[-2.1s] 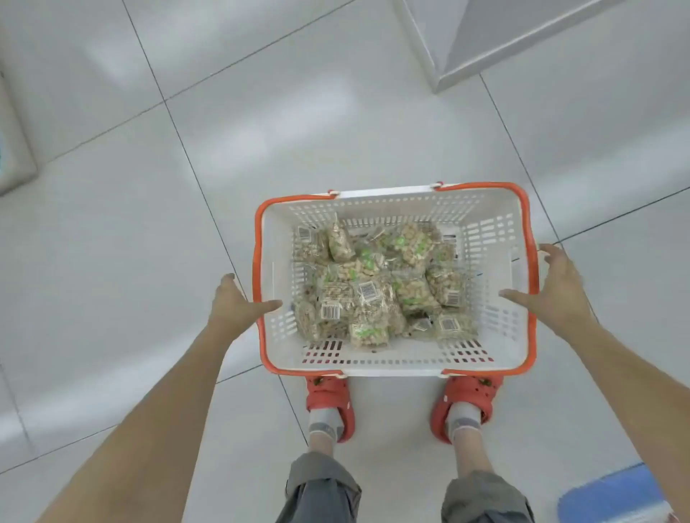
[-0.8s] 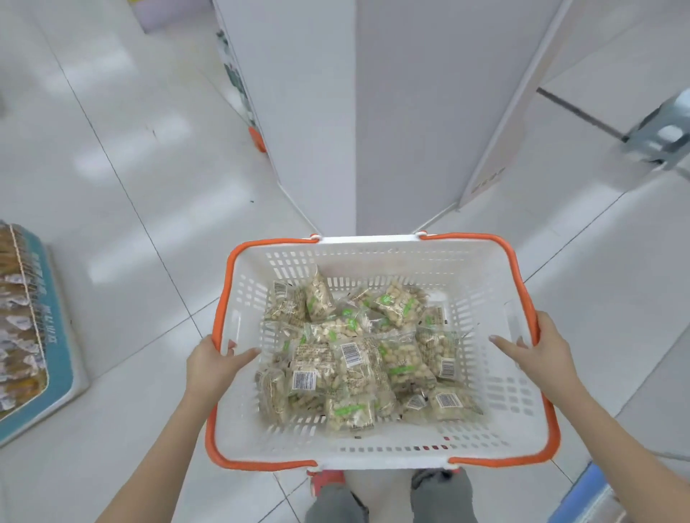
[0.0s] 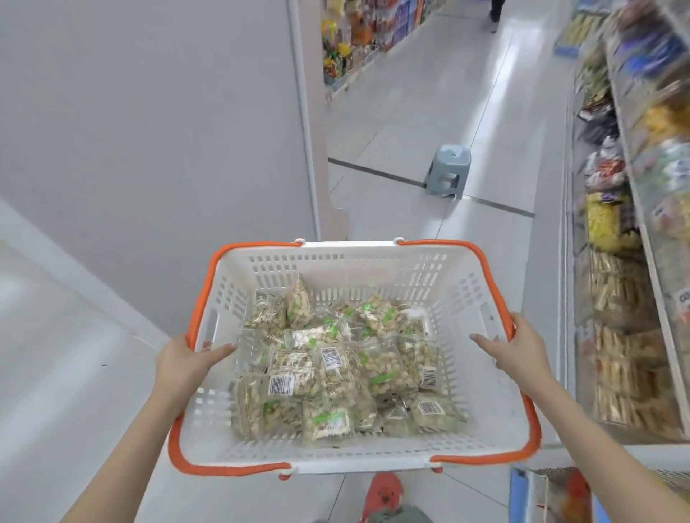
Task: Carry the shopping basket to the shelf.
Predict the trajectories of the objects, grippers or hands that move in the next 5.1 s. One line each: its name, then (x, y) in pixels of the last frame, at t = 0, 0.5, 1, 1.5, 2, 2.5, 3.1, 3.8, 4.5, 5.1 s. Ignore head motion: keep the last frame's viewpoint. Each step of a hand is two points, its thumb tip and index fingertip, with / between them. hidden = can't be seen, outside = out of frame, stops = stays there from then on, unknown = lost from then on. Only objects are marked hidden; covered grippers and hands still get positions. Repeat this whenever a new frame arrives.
white shopping basket with orange handles: (354, 358) (439, 200) (479, 114) (499, 61) (525, 30) (566, 20) (585, 28) (567, 70) (537, 136) (529, 138)
left hand: (236, 344)/(212, 352) (355, 192)/(340, 192) (415, 113)/(405, 113) (444, 67)/(436, 67) (478, 39)/(471, 38) (522, 28)/(515, 27) (555, 41)/(548, 39) (550, 93)/(550, 86) (527, 153)/(526, 149) (523, 159)/(523, 155)
right hand: (472, 334)/(491, 323) (522, 209)/(541, 208) (546, 134)/(563, 134) (548, 81)/(559, 86) (566, 62)/(579, 65) (599, 64)/(610, 69) (600, 86)/(608, 92) (555, 127)/(558, 129) (523, 186)/(524, 187) (522, 192)/(522, 193)

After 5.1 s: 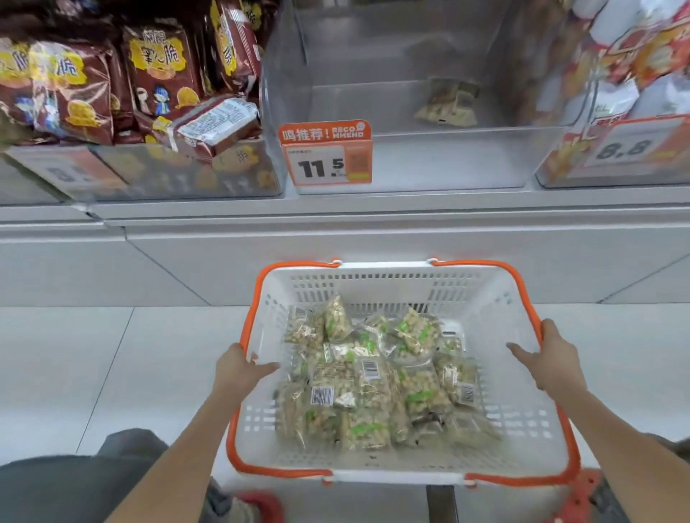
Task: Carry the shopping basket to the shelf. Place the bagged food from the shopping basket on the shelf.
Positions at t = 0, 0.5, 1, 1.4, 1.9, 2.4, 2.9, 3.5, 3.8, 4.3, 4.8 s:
white shopping basket with orange handles: (399, 373) (400, 390) (414, 370) (403, 369) stops
pair of clear peanut bags with green labels: hidden hidden hidden (396, 394) (396, 382) (411, 277) (393, 238) (419, 238) (415, 217) (412, 200) outside
left hand: (280, 363)/(251, 363) (285, 354)/(253, 335) (288, 367)/(249, 302) (298, 356)/(273, 307) (375, 406)/(390, 362) (369, 231)/(374, 246) (318, 164)/(355, 193) (430, 279)/(390, 214) (412, 285)/(394, 202) (428, 273)/(390, 178) (340, 188)/(331, 129)
right hand: (511, 344)/(536, 344) (504, 351)/(528, 300) (502, 347)/(511, 303) (506, 356)/(510, 318) (408, 390)/(419, 365) (437, 267)/(428, 273) (440, 204)/(424, 206) (426, 204)/(415, 201) (390, 274)/(390, 206) (385, 257)/(399, 196) (357, 15)/outside

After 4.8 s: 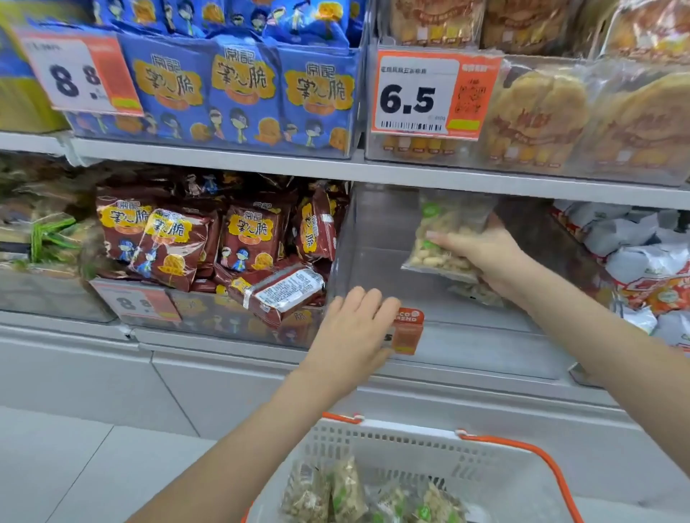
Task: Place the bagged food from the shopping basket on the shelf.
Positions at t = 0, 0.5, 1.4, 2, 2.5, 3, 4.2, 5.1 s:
pair of clear peanut bags with green labels: (448, 235) (376, 238) (371, 237) (372, 236) (377, 234) (377, 234) hidden hidden
clear peanut bag with green label: (478, 292) (478, 292) (478, 292) (478, 292) (475, 286) (434, 252) (387, 263) (382, 252)
left hand: (383, 355)/(385, 307) (372, 342)/(382, 308) (373, 346)/(383, 308) (373, 344)/(382, 309) (372, 341)/(382, 308) (417, 290)/(375, 228) (404, 298)/(378, 229) (381, 263)/(356, 226)
right hand: (421, 234)/(447, 216) (364, 247)/(384, 230) (378, 249)/(388, 211) (374, 250)/(398, 207) (433, 276)/(456, 247) (457, 238)/(433, 254) (399, 264)/(425, 199) (398, 254)/(393, 239)

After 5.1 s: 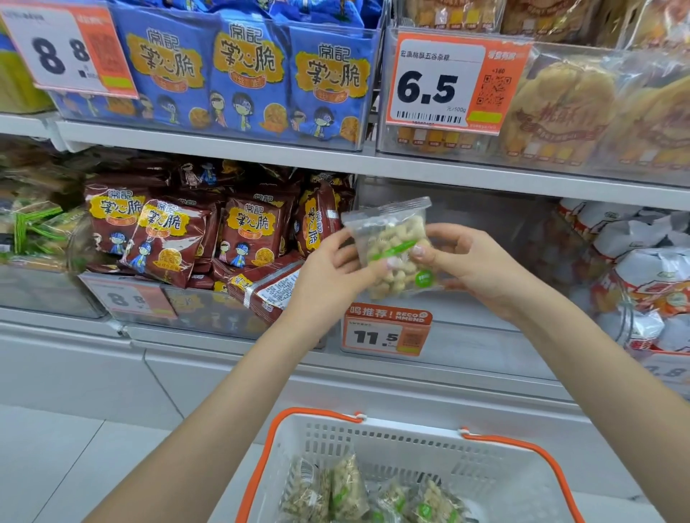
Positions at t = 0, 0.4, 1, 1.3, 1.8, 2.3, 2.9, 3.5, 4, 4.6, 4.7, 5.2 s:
clear peanut bag with green label: (392, 250) (389, 242) (416, 240) (389, 244) (382, 241) stops
pair of clear peanut bags with green labels: hidden hidden hidden hidden hidden outside outside outside outside (508, 472) (513, 480) outside
left hand: (391, 262)/(363, 222) (366, 246)/(364, 245) (404, 291)/(370, 223) (376, 344)/(405, 303) (353, 338)/(398, 306) (384, 436)/(392, 408) outside outside (352, 467)/(409, 473) (415, 475)/(462, 377) (439, 485)/(455, 361) (435, 515)/(461, 484)
right hand: (408, 252)/(402, 237) (405, 262)/(407, 231) (427, 243)/(440, 204) (395, 246)/(412, 217) (383, 240)/(412, 222) (450, 428)/(470, 422) outside outside outside/(475, 512) (491, 419)/(464, 409) (489, 424)/(468, 419) outside/(486, 499)

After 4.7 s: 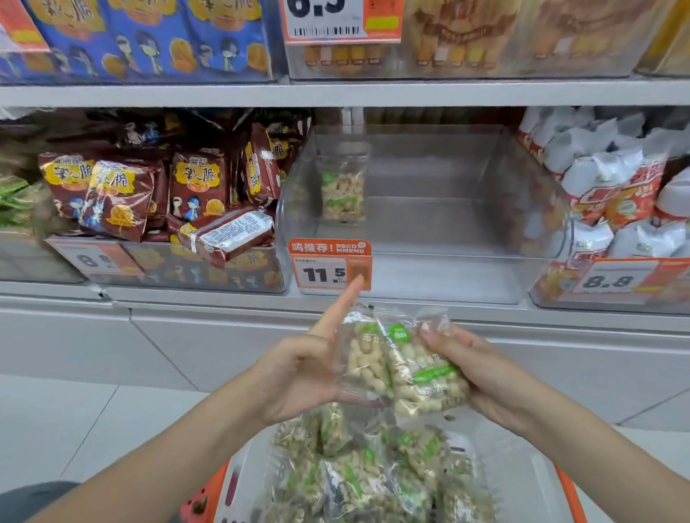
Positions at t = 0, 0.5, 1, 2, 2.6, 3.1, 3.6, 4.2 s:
pair of clear peanut bags with green labels: (401, 362) (406, 434) (403, 373) (386, 360) (346, 179) (335, 202) (341, 205) (338, 209)
left hand: (351, 381)/(380, 279) (371, 419)/(394, 391) (398, 374)/(383, 328) (404, 431)/(349, 306) (314, 327)/(329, 243) (316, 309)/(347, 237) (315, 305)/(345, 240) (320, 392)/(346, 363)
right hand: (419, 335)/(403, 335) (399, 432)/(405, 396) (412, 334)/(401, 332) (362, 412)/(386, 332) (327, 188)/(356, 174) (319, 216)/(355, 191) (337, 224)/(367, 197) (400, 335)/(395, 325)

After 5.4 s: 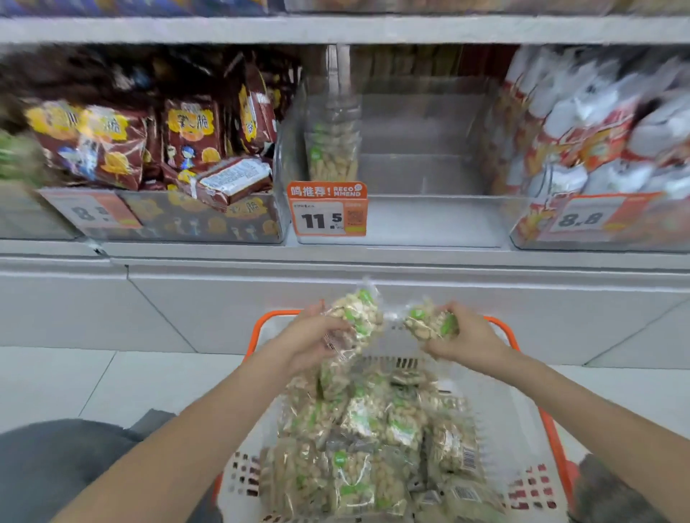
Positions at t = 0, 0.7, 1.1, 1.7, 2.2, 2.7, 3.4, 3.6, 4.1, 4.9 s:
pair of clear peanut bags with green labels: (390, 320) (407, 256) (404, 253) (399, 253) (413, 283) (430, 156) (332, 173) (333, 179) (330, 172) (331, 170)
left hand: (352, 328)/(344, 305) (379, 238)/(393, 229) (370, 227)/(406, 221) (421, 302)/(402, 246) (439, 327)/(392, 255) (356, 187)/(360, 215) (347, 226)/(342, 224) (350, 226)/(343, 222) (348, 227)/(345, 222) (330, 379)/(329, 375)
right hand: (419, 346)/(436, 319) (401, 261)/(430, 220) (417, 254)/(428, 223) (407, 255)/(422, 228) (405, 271)/(410, 245) (416, 157)/(446, 121) (313, 189)/(359, 159) (352, 135)/(346, 180) (319, 202)/(328, 214) (400, 338)/(398, 334)

